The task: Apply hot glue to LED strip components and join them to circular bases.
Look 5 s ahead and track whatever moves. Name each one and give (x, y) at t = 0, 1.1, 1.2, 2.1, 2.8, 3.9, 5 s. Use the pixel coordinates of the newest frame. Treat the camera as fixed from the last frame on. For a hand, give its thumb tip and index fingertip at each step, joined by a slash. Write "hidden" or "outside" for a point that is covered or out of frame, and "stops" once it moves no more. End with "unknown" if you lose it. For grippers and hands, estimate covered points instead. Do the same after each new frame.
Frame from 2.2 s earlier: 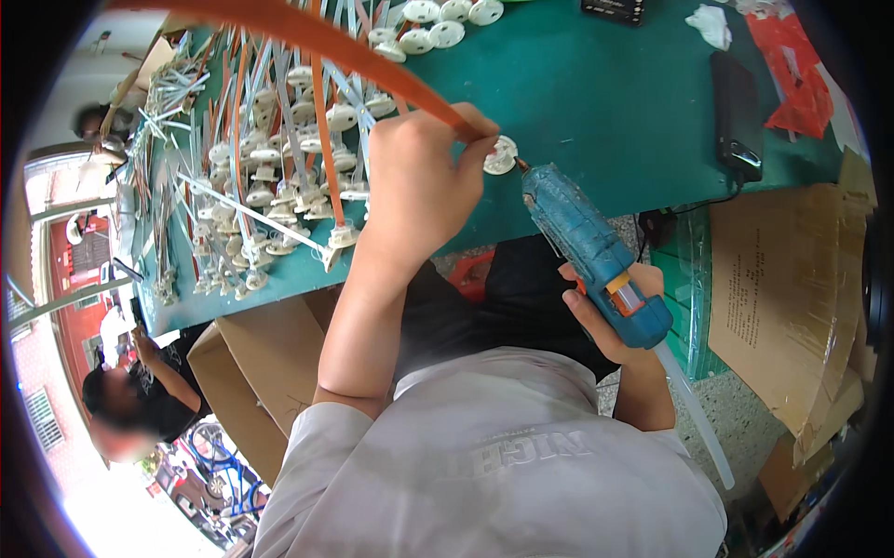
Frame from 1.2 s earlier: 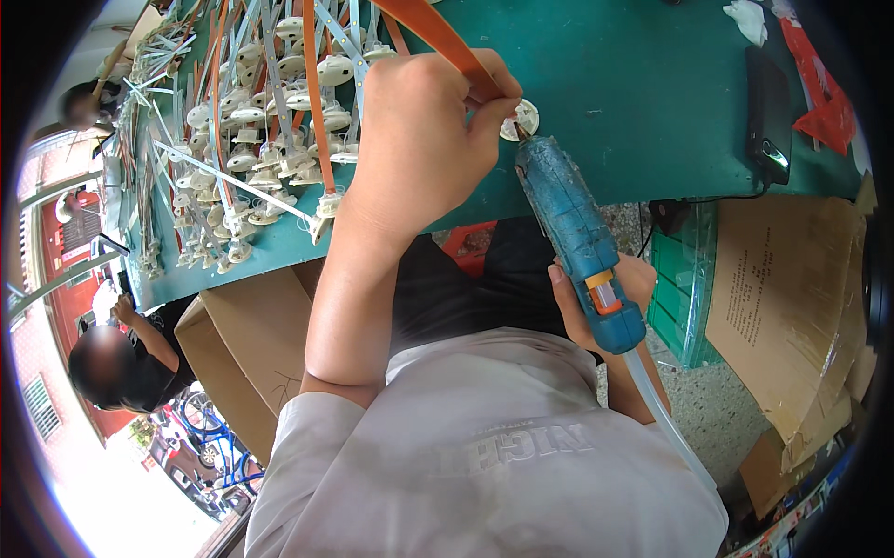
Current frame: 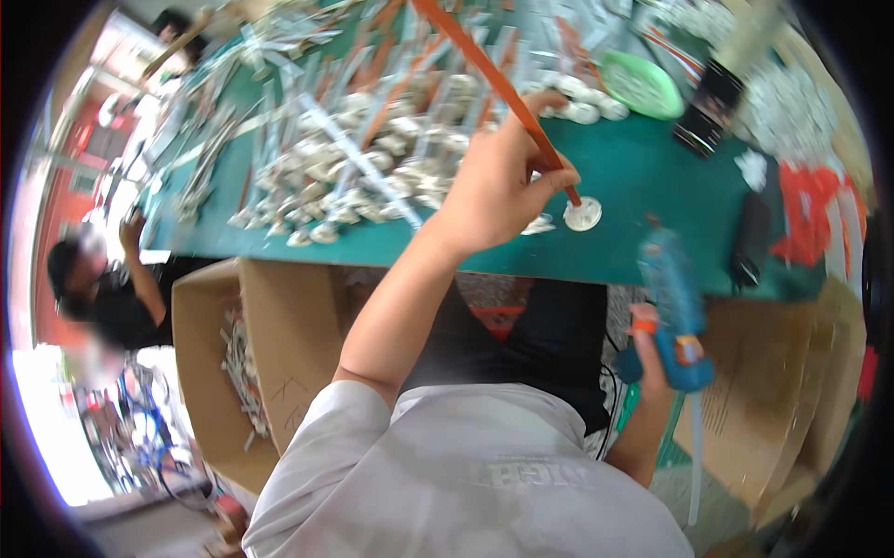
teal hot glue gun: (673, 310) (717, 253) (717, 251) (703, 239) (682, 239) (608, 284) (634, 293)
orange-backed LED strip with round base: (503, 89) (247, 169) (247, 169) (247, 169) hidden hidden hidden
orange-backed LED strip with round base: hidden hidden (210, 163) (125, 166) (577, 122) (504, 120) (512, 131)
left hand: (571, 179)/(562, 106) (208, 175)/(204, 165) (204, 182)/(203, 168) (139, 157)/(142, 156) (578, 196)/(578, 187) (555, 186)/(556, 177) (560, 195)/(562, 181)
right hand: (643, 331)/(649, 312) (717, 256)/(705, 252) (716, 256)/(701, 257) (697, 239)/(686, 238) (669, 251)/(666, 243) (592, 316)/(599, 308) (615, 327)/(622, 311)

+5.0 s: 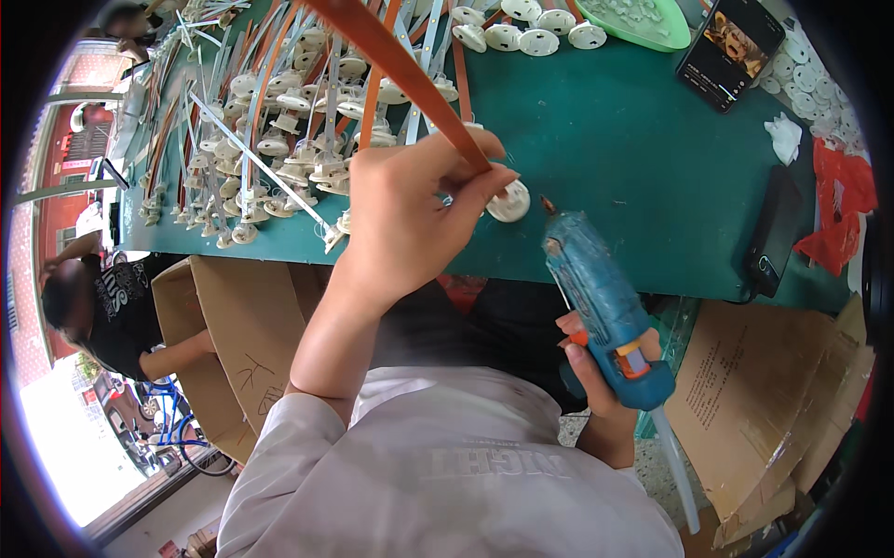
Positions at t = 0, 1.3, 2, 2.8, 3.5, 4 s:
teal hot glue gun: (603, 304) (579, 303) (578, 309) (581, 304) (618, 283) (763, 193)
orange-backed LED strip with round base: (416, 86) (445, 91) (486, 79) (504, 82) (468, 63) (163, 192)
left hand: (493, 174)/(494, 152) (503, 182)/(504, 178) (511, 182)/(513, 175) (512, 175)/(524, 163) (501, 168)/(508, 109) (156, 201)/(154, 199)
right hand: (572, 347)/(583, 329) (554, 341)/(568, 338) (565, 338)/(583, 328) (559, 340)/(575, 324) (588, 311)/(597, 303) (751, 200)/(739, 180)

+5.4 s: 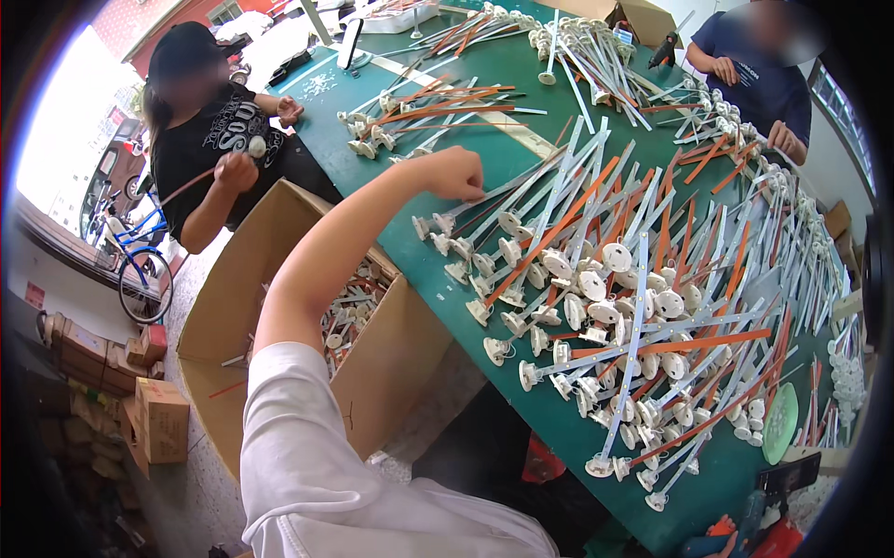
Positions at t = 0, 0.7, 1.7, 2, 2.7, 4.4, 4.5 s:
teal hot glue gun: (745, 527) (739, 534) (608, 556) (612, 553) outside (742, 522) (747, 511)
orange-backed LED strip with round base: hidden (372, 50) (658, 459) (646, 461) (663, 456) (455, 264) (392, 162)
left hand: (479, 197)/(469, 194) (390, 84)/(388, 82) (643, 494)/(644, 492) (640, 498)/(639, 498) (643, 500)/(645, 495) (469, 297)/(470, 285) (403, 176)/(405, 171)
right hand: (743, 533)/(735, 518) (743, 530)/(740, 516) outside outside outside (731, 536)/(730, 521) (743, 520)/(741, 506)

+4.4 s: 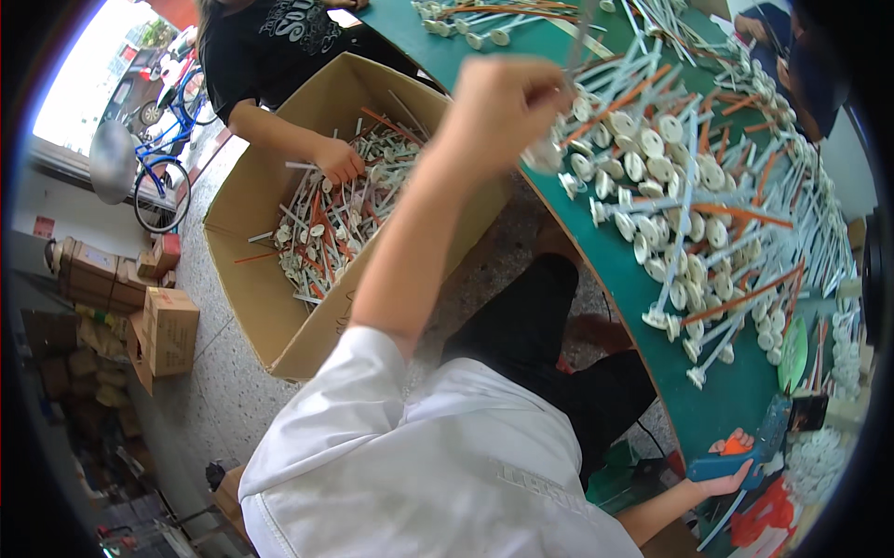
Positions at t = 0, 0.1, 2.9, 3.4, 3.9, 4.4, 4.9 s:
teal hot glue gun: (760, 446) (761, 441) hidden hidden (736, 445) (663, 471) (651, 462)
orange-backed LED strip with round base: (573, 67) (508, 10) (553, 85) (553, 85) hidden hidden hidden
orange-backed LED strip with round base: hidden hidden (518, 9) outside (734, 280) (726, 388) (729, 385)
left hand: (573, 105)/(572, 99) (512, 24)/(510, 24) (503, 39)/(501, 33) (414, 2)/outside (718, 364)/(725, 362) (718, 402)/(723, 401) (717, 402)/(723, 401)

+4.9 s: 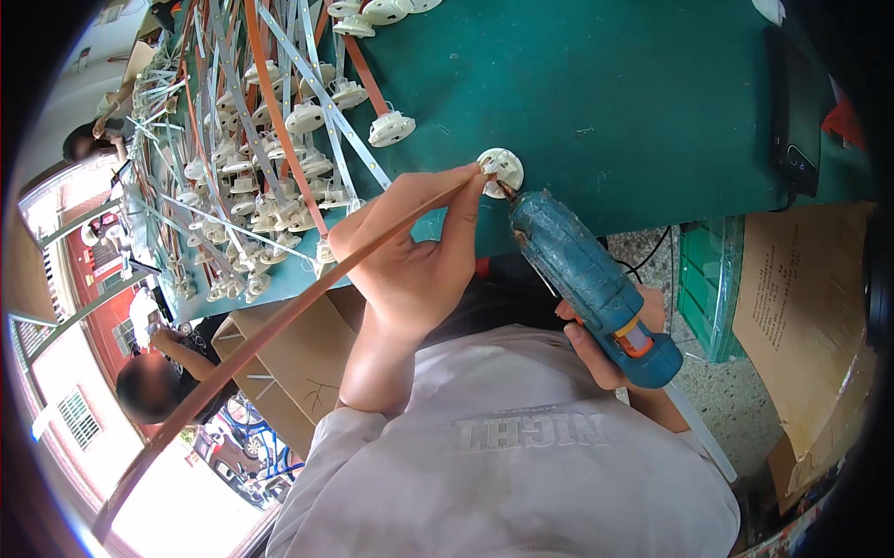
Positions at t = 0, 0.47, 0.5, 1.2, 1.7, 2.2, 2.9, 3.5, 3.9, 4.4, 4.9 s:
teal hot glue gun: (590, 283) (578, 298) (583, 297) (560, 301) (554, 301) (551, 298) (574, 259) (723, 56) (745, 73) (737, 75) (748, 87)
orange-backed LED strip with round base: (314, 290) (375, 205) (265, 244) (245, 192) (253, 194) (263, 182) (330, 117) (178, 281) (223, 238) (223, 238) hidden
orange-backed LED strip with round base: hidden hidden hidden hidden hidden hidden hidden hidden hidden (173, 255) (124, 333)
left hand: (475, 179)/(469, 171) (459, 173)/(457, 163) (454, 175)/(454, 163) (436, 196)/(426, 171) (435, 196)/(431, 177) (434, 195)/(433, 180) (438, 196)/(432, 192) (188, 290)/(175, 283) (189, 240)/(192, 238) (187, 257)/(189, 253) (141, 312)/(139, 313)
right hand: (571, 331)/(578, 321) (574, 336)/(591, 331) (577, 338)/(592, 328) (562, 340)/(560, 328) (552, 345)/(561, 333) (548, 341)/(566, 332) (565, 303)/(584, 294) (729, 69)/(701, 61) (750, 79)/(726, 74) (750, 75)/(716, 73) (752, 87)/(725, 71)

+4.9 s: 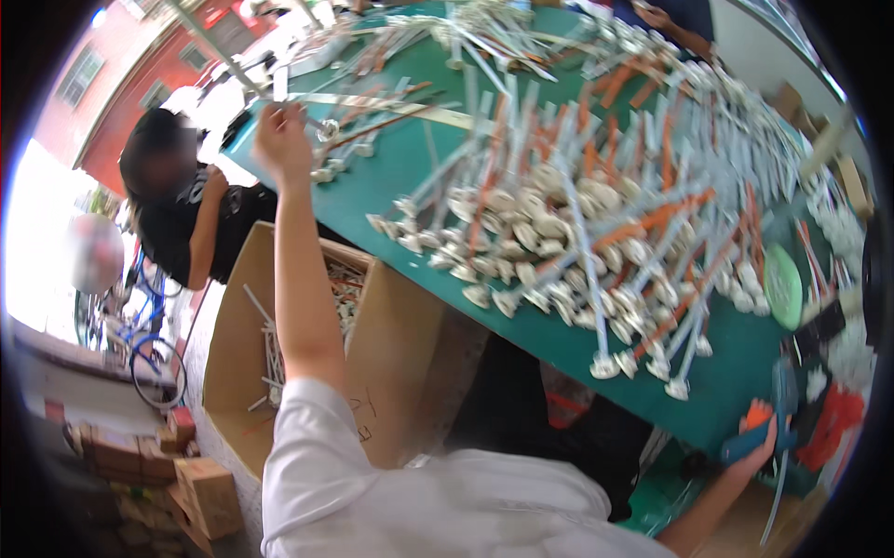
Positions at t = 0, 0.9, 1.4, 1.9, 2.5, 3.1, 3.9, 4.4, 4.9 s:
teal hot glue gun: (777, 416) (648, 462) (632, 460) (634, 460) (647, 461) stops
orange-backed LED strip with round base: (258, 91) (617, 325) (616, 334) (614, 337) (608, 332) (585, 342) (589, 338) (583, 339) (606, 340)
left hand: (300, 111)/(296, 108) (652, 381)/(655, 375) (653, 379)/(653, 372) (653, 380)/(653, 370) (649, 383)/(650, 371) (648, 384)/(642, 384) (648, 384)/(642, 380) (648, 386)/(640, 383) (643, 383)/(633, 385)
right hand: (779, 417)/(773, 404) (635, 485)/(642, 477) (617, 484)/(626, 480) (617, 481)/(626, 479) (630, 486)/(641, 481) (631, 490)/(642, 484) (628, 488)/(640, 480) (625, 486)/(637, 479) (639, 495)/(651, 479)

